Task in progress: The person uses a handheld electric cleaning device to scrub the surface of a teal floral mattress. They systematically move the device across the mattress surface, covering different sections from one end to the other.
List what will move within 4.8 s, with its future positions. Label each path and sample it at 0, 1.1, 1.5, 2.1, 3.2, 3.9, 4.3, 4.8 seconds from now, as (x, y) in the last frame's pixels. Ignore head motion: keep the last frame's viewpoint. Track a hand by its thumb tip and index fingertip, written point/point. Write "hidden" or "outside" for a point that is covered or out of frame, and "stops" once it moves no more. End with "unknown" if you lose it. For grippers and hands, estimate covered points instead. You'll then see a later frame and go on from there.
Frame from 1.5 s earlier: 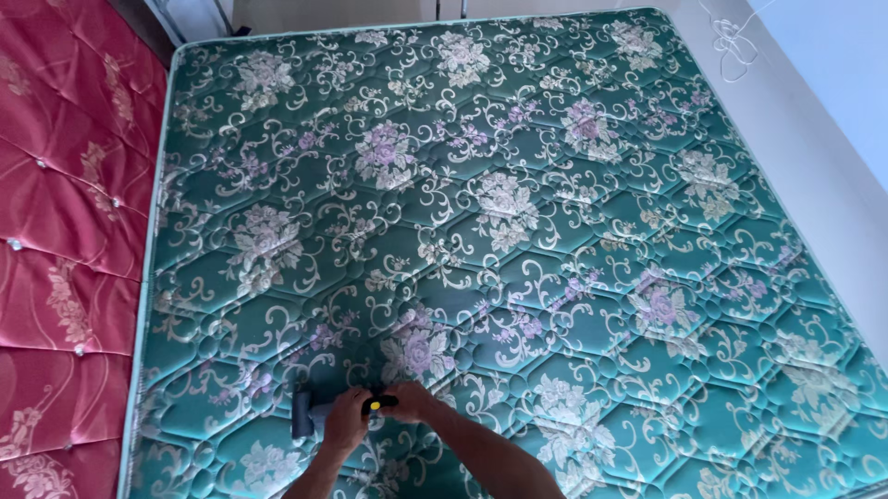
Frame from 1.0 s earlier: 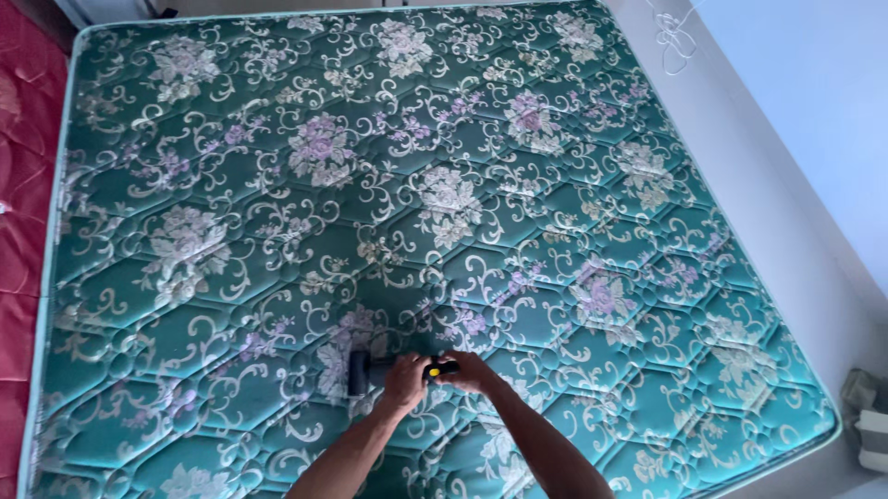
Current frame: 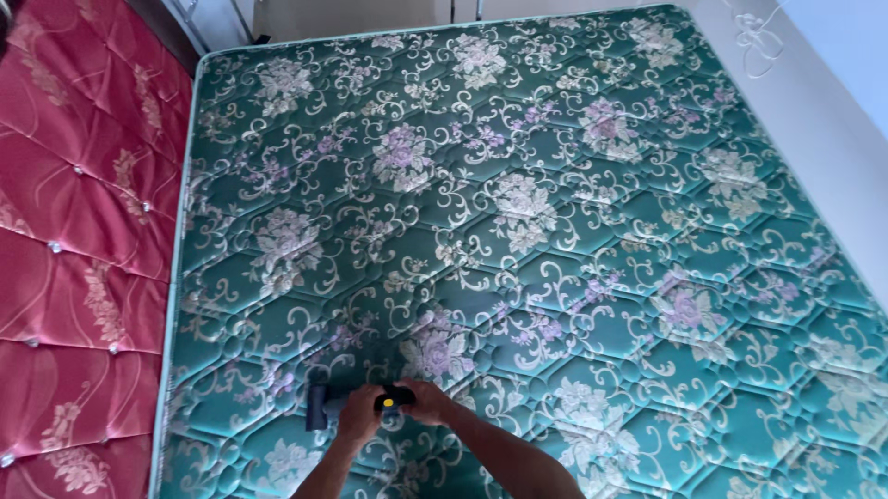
black handheld electric cleaner with yellow button: (357, 403) (538, 391) (462, 377) (427, 387) (430, 419) (226, 470) (334, 435) (461, 413)
left hand: (381, 405)/(384, 389) (562, 401)/(565, 385) (488, 386)/(488, 366) (453, 389)/(455, 373) (460, 421)/(458, 400) (252, 468)/(250, 445) (364, 434)/(362, 418) (490, 417)/(490, 397)
right hand: (399, 411)/(395, 384) (579, 405)/(577, 384) (502, 386)/(497, 368) (465, 395)/(458, 373) (466, 428)/(458, 403) (266, 472)/(255, 451) (373, 440)/(366, 422) (497, 426)/(489, 403)

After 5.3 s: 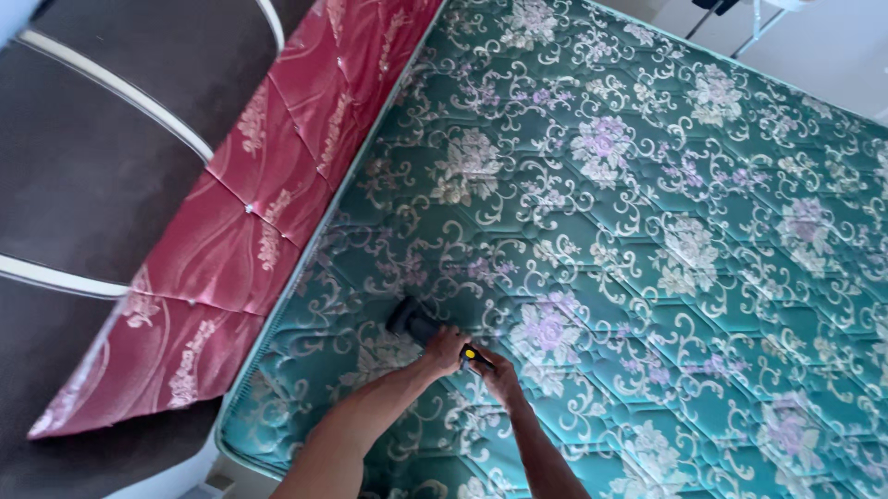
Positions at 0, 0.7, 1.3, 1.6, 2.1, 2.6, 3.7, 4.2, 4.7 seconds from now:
black handheld electric cleaner with yellow button: (441, 338) (324, 307) (450, 354) (478, 382) (384, 335) (333, 322) (429, 374) (322, 344) (316, 362)
left hand: (460, 356)/(469, 341) (346, 324)/(354, 304) (474, 376)/(481, 357) (499, 405)/(510, 387) (408, 354)/(417, 336) (350, 334)/(357, 318) (453, 394)/(464, 374) (342, 363)/(351, 341) (334, 377)/(344, 358)
right hand: (469, 361)/(470, 341) (354, 331)/(354, 311) (481, 379)/(481, 360) (506, 409)/(510, 388) (412, 358)/(411, 336) (357, 343)/(359, 318) (456, 397)/(460, 377) (346, 365)/(349, 344) (334, 383)/(336, 360)

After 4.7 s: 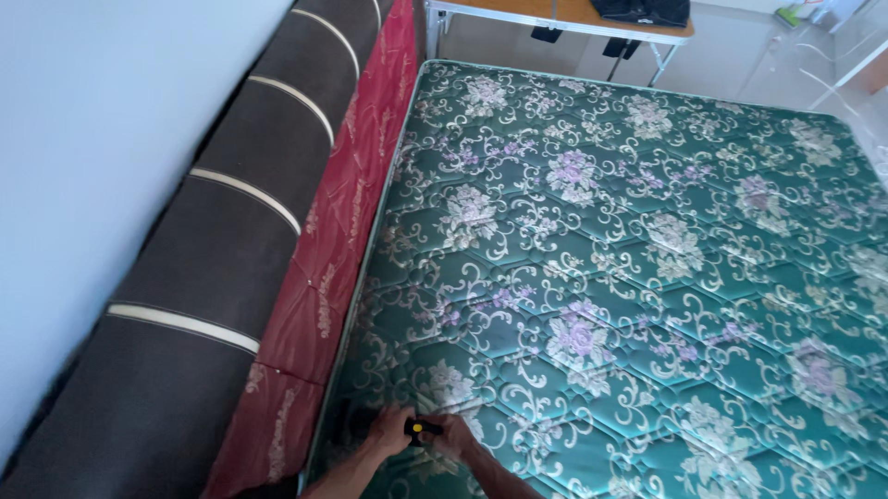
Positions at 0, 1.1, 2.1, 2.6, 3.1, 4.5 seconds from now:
black handheld electric cleaner with yellow button: (393, 426) (528, 445) (456, 443) (545, 472) (406, 498) outside
left hand: (411, 437)/(415, 415) (558, 460)/(562, 437) (478, 457)/(480, 434) (567, 488)/(569, 467) outside/(430, 484) outside/(548, 489)
right hand: (417, 438)/(412, 417) (562, 460)/(559, 437) (495, 454)/(486, 435) (585, 485)/(573, 465) outside/(435, 486) outside/(553, 490)

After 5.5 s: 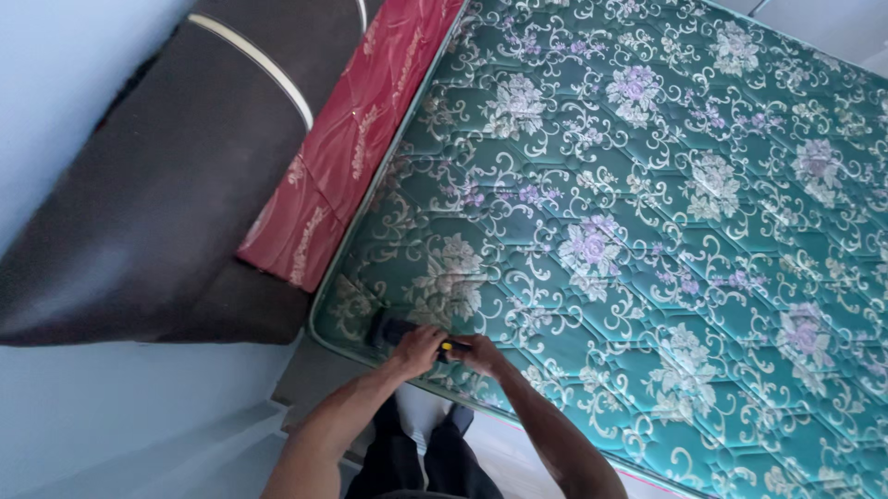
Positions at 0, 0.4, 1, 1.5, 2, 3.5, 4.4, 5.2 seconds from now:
black handheld electric cleaner with yellow button: (419, 338) (514, 360) (416, 344) (341, 341) (439, 351) (339, 308) (247, 283) (247, 282)
left hand: (437, 353)/(444, 336) (536, 375)/(544, 361) (431, 363)/(440, 341) (356, 360)/(364, 339) (455, 364)/(463, 349) (351, 321)/(351, 337) (238, 291)/(235, 278) (253, 303)/(259, 292)
right hand: (450, 357)/(448, 340) (546, 380)/(542, 367) (446, 365)/(441, 348) (368, 361)/(370, 344) (469, 371)/(467, 358) (355, 338)/(366, 337) (302, 346)/(305, 321) (256, 315)/(278, 281)

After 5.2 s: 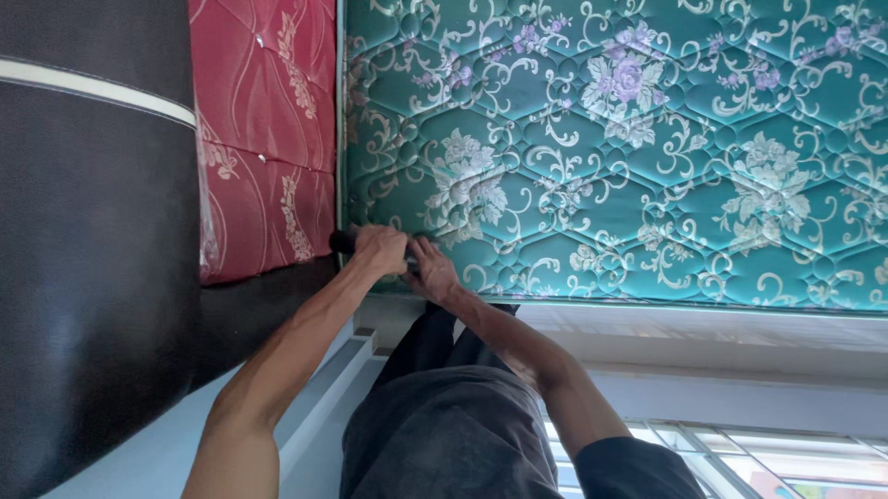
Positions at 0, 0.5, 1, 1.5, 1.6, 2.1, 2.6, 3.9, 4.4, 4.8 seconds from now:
black handheld electric cleaner with yellow button: (382, 251) (512, 272) (440, 273) (462, 278) (484, 276) (632, 315) (555, 292) (519, 265) (467, 264) (389, 239)
left hand: (397, 267)/(395, 252) (513, 292)/(505, 272) (430, 288)/(416, 271) (451, 289)/(439, 266) (474, 291)/(463, 268) (626, 331)/(611, 310) (547, 308)/(531, 288) (522, 271)/(505, 259) (461, 270)/(438, 258) (382, 238)/(356, 231)
right hand: (404, 276)/(407, 240) (511, 294)/(518, 258) (431, 297)/(430, 257) (450, 295)/(455, 261) (475, 297)/(484, 263) (623, 334)/(634, 301) (541, 312)/(551, 278) (513, 282)/(522, 253) (455, 276)/(463, 248) (372, 255)/(380, 226)

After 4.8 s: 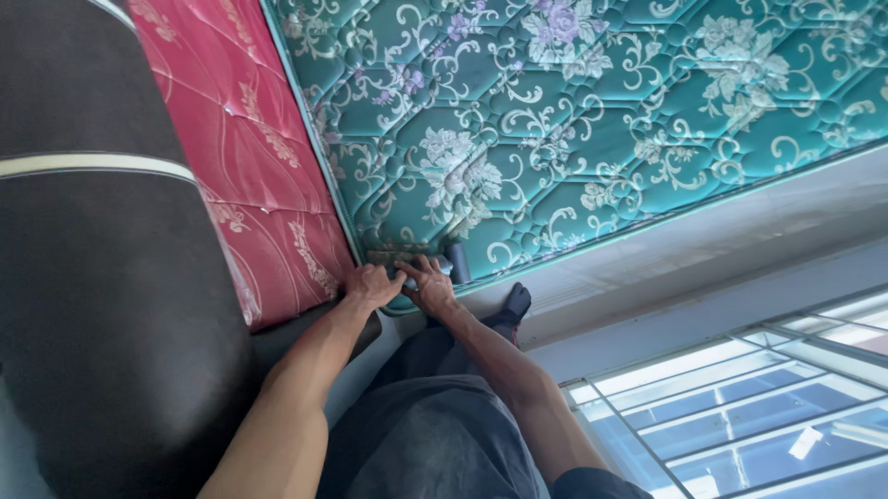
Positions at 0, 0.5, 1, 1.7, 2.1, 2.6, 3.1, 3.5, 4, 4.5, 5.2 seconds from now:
black handheld electric cleaner with yellow button: (411, 272) (531, 252) (537, 251) (482, 275) (618, 254) (603, 242) (540, 242) (626, 223) (623, 222) (456, 236) (579, 205)
left hand: (404, 274)/(382, 277) (528, 265)/(514, 255) (527, 265)/(513, 259) (464, 292)/(462, 283) (610, 269)/(595, 259) (592, 257)/(579, 248) (526, 254)/(508, 243) (617, 238)/(599, 232) (615, 236)/(603, 231) (445, 246)/(426, 245) (573, 218)/(555, 214)
right hand: (402, 292)/(397, 265) (523, 272)/(520, 245) (527, 273)/(524, 245) (472, 296)/(469, 266) (607, 273)/(610, 245) (591, 260)/(594, 236) (532, 263)/(530, 235) (613, 244)/(613, 216) (616, 238)/(617, 211) (450, 255)/(444, 229) (570, 225)/(567, 202)

